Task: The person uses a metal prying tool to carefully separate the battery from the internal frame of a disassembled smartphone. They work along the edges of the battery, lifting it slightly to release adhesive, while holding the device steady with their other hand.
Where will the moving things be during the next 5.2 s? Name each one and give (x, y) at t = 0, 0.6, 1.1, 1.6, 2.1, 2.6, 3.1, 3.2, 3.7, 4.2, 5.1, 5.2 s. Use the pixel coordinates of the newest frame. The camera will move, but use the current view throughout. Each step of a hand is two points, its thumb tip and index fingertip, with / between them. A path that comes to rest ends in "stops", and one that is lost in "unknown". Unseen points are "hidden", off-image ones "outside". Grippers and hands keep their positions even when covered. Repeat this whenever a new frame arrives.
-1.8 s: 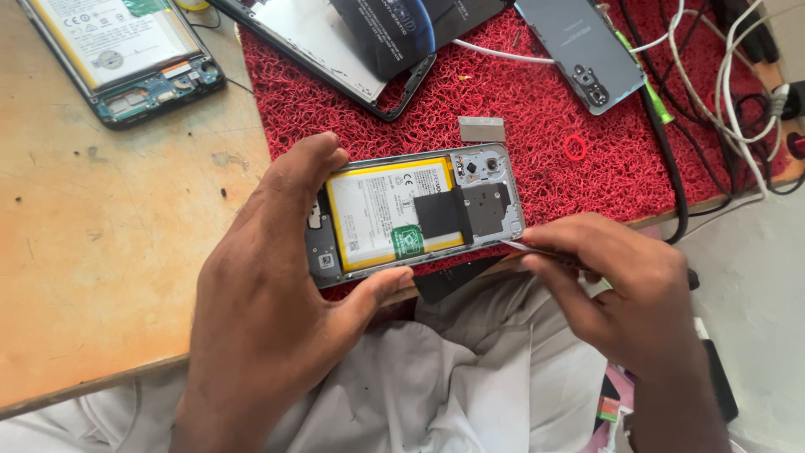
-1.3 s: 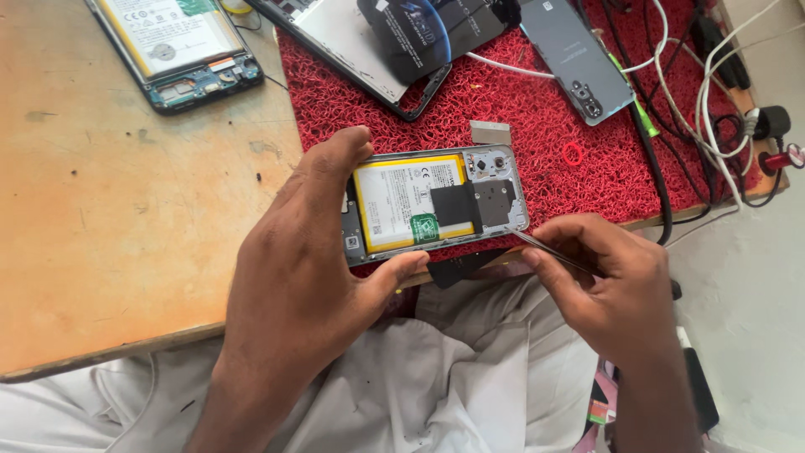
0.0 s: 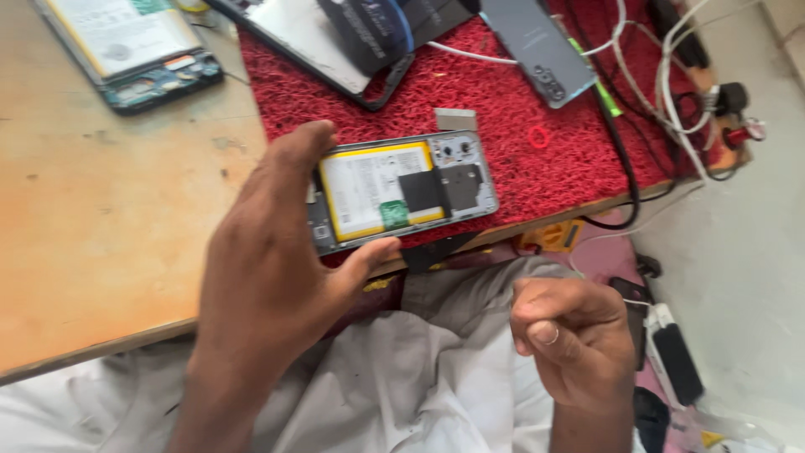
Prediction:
opened gray smartphone with yellow-edged battery: (400, 193) (403, 196) (403, 194) (403, 188) (406, 187) (407, 188) (404, 188) (405, 188) (408, 187) (389, 197) (380, 194) (380, 194)
metal tweezers: hidden (506, 343) (505, 339) (505, 336) (504, 333) (512, 338) (520, 344) (516, 346) (490, 352) (520, 300) (467, 223) (466, 223)
left hand: (388, 244)/(322, 128) (391, 248)/(325, 132) (392, 247)/(325, 131) (392, 239)/(325, 126) (398, 243)/(338, 131) (403, 244)/(341, 133) (402, 244)/(339, 132) (402, 243)/(339, 132) (395, 241)/(327, 128) (370, 275)/(309, 105) (360, 261)/(318, 114) (360, 261)/(316, 114)
right hand: (541, 332)/(527, 316) (533, 319)/(520, 310) (523, 323)/(512, 312) (506, 340)/(502, 322) (510, 345)/(509, 333) (512, 352)/(511, 344) (501, 360)/(503, 352) (496, 362)/(498, 351) (486, 367)/(479, 346) (508, 314)/(500, 290) (471, 227)/(468, 205) (469, 226)/(467, 205)

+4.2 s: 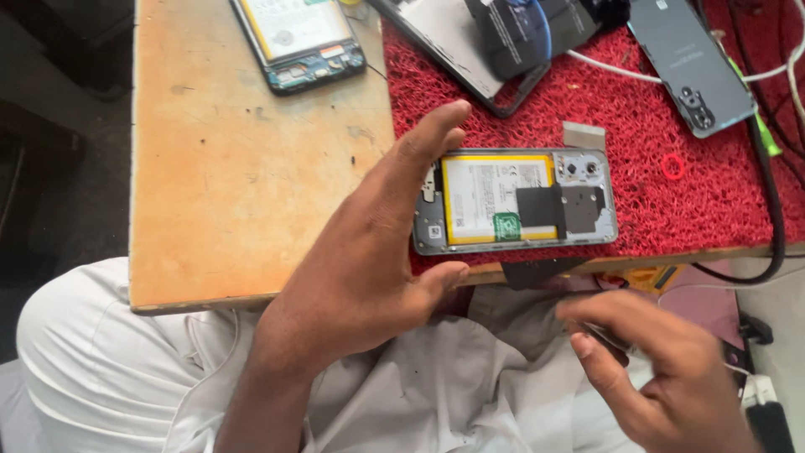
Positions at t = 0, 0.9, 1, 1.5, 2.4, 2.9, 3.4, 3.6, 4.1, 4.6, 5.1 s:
metal tweezers: (604, 335) (573, 242) (572, 242) (572, 242) (665, 242) (646, 238) (617, 240) (611, 249) (649, 241) (641, 245) (635, 243)
left hand: (469, 277)/(460, 94) (458, 261)/(461, 105) (458, 260)/(460, 105) (460, 258)/(463, 107) (461, 253)/(462, 112) (466, 253)/(463, 112) (465, 253)/(460, 101) (468, 257)/(462, 104) (473, 258)/(464, 112) (470, 254)/(461, 108) (468, 251)/(461, 103)
right hand: (586, 347)/(581, 320) (575, 248)/(580, 224) (573, 247)/(579, 224) (581, 241)/(579, 222) (642, 248)/(650, 221) (627, 247)/(634, 224) (606, 246)/(609, 225) (605, 252)/(611, 229) (630, 249)/(641, 224) (623, 250)/(629, 228) (616, 246)/(619, 229)

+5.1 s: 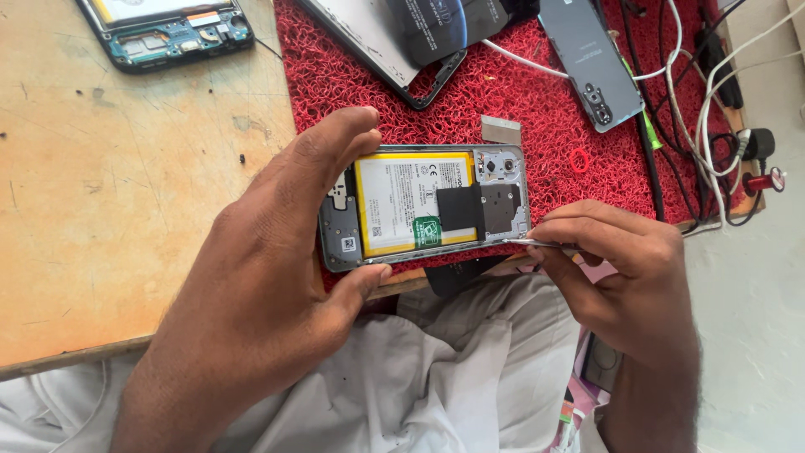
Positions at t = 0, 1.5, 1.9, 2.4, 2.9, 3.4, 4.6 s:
metal tweezers: (551, 245) (523, 237) (552, 251) (540, 261) (546, 271) (544, 271) (543, 263)
left hand: (386, 270)/(365, 104) (386, 266)/(366, 97) (387, 271)/(367, 101) (381, 270)/(355, 107) (386, 268)/(360, 109) (388, 268)/(364, 117) (388, 267)/(364, 121)
right hand: (534, 248)/(537, 232) (520, 252)/(523, 231) (530, 248)/(543, 230) (520, 253)/(532, 237) (524, 260)/(531, 244) (522, 261)/(528, 246) (517, 253)/(527, 241)

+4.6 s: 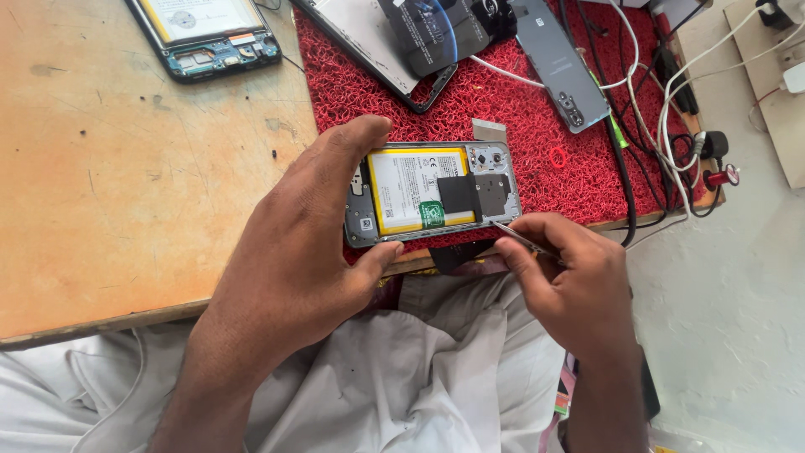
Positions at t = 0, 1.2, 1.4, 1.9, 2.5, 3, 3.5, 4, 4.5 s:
opened gray smartphone with yellow-edged battery: (431, 193) (435, 193) (436, 192) (436, 193) (443, 192) (449, 191) (452, 191) stops
metal tweezers: (531, 245) (529, 248) (528, 248) (522, 248) (537, 287) (550, 320) (555, 331) (550, 346) (560, 344)
left hand: (398, 249)/(376, 121) (399, 249)/(377, 121) (401, 248)/(378, 121) (398, 248)/(376, 123) (403, 244)/(392, 127) (405, 244)/(396, 128) (409, 244)/(399, 128) (410, 245)/(403, 131) (413, 248)/(407, 135)
right hand: (508, 239)/(516, 228) (507, 240)/(514, 230) (508, 239)/(513, 228) (514, 240)/(510, 233) (560, 323)/(545, 313) (564, 324)/(555, 301) (580, 327)/(566, 309) (576, 347)/(557, 336) (579, 354)/(558, 346)

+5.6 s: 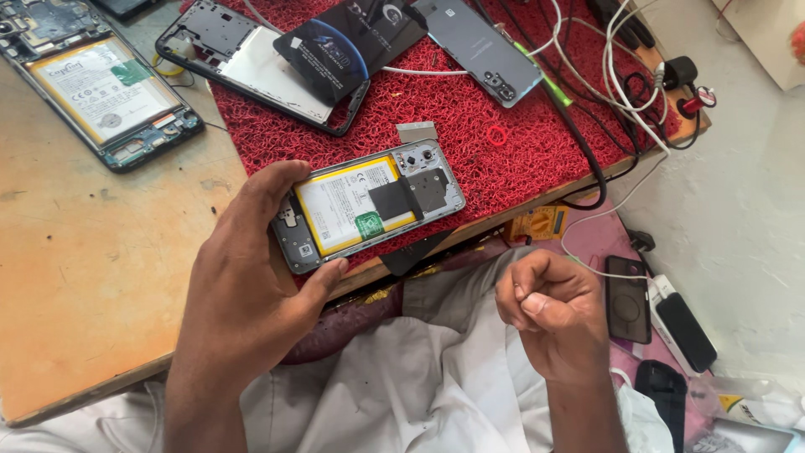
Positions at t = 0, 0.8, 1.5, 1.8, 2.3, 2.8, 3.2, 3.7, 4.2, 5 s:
opened gray smartphone with yellow-edged battery: (367, 205) (369, 202) (359, 199) (355, 193) (351, 187) stops
metal tweezers: hidden (501, 340) (510, 271) (473, 217) (468, 206) (465, 209) (460, 212) (452, 210) (454, 210) (469, 233)
left hand: (341, 265)/(297, 167) (343, 261)/(302, 166) (334, 264)/(290, 164) (336, 259)/(287, 156) (335, 254)/(285, 153) (336, 257)/(289, 156) (336, 256)/(286, 155) (338, 258)/(284, 154) (335, 256)/(280, 150) (331, 255)/(277, 149)
right hand: (532, 302)/(524, 294) (495, 308)/(492, 301) (498, 286)/(499, 270) (476, 231)/(473, 204) (473, 213)/(463, 192) (471, 216)/(460, 196) (468, 217)/(460, 196) (456, 215)/(448, 195) (458, 220)/(451, 194) (467, 245)/(465, 219)

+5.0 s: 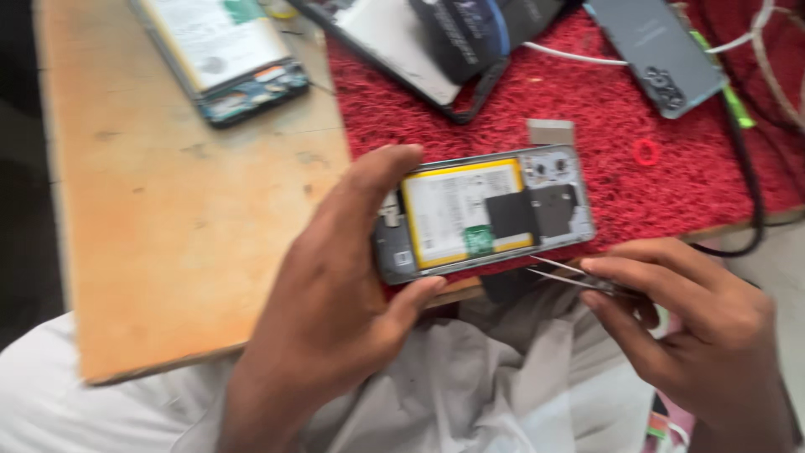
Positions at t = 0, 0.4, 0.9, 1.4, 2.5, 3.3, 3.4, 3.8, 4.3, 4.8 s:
opened gray smartphone with yellow-edged battery: (482, 214) (480, 216) (467, 217) (465, 219) (465, 217) (461, 225) (461, 224) (467, 227) (469, 225) (480, 224)
metal tweezers: (594, 282) (516, 270) (489, 266) (485, 269) (499, 266) (486, 269) (506, 268) (489, 276) (489, 272) (487, 268)
left hand: (433, 283)/(407, 148) (416, 298)/(401, 154) (413, 295)/(392, 153) (414, 295)/(390, 155) (413, 293)/(392, 155) (411, 297)/(383, 146) (412, 297)/(382, 150) (412, 297)/(392, 156) (414, 295)/(392, 155) (413, 291)/(394, 152)
right hand: (586, 294)/(595, 265) (536, 286)/(530, 250) (512, 283)/(498, 250) (507, 285)/(499, 255) (510, 281)/(509, 247) (499, 281)/(502, 253) (507, 284)/(512, 253) (504, 292)/(505, 263) (504, 289)/(504, 261) (511, 291)/(508, 262)

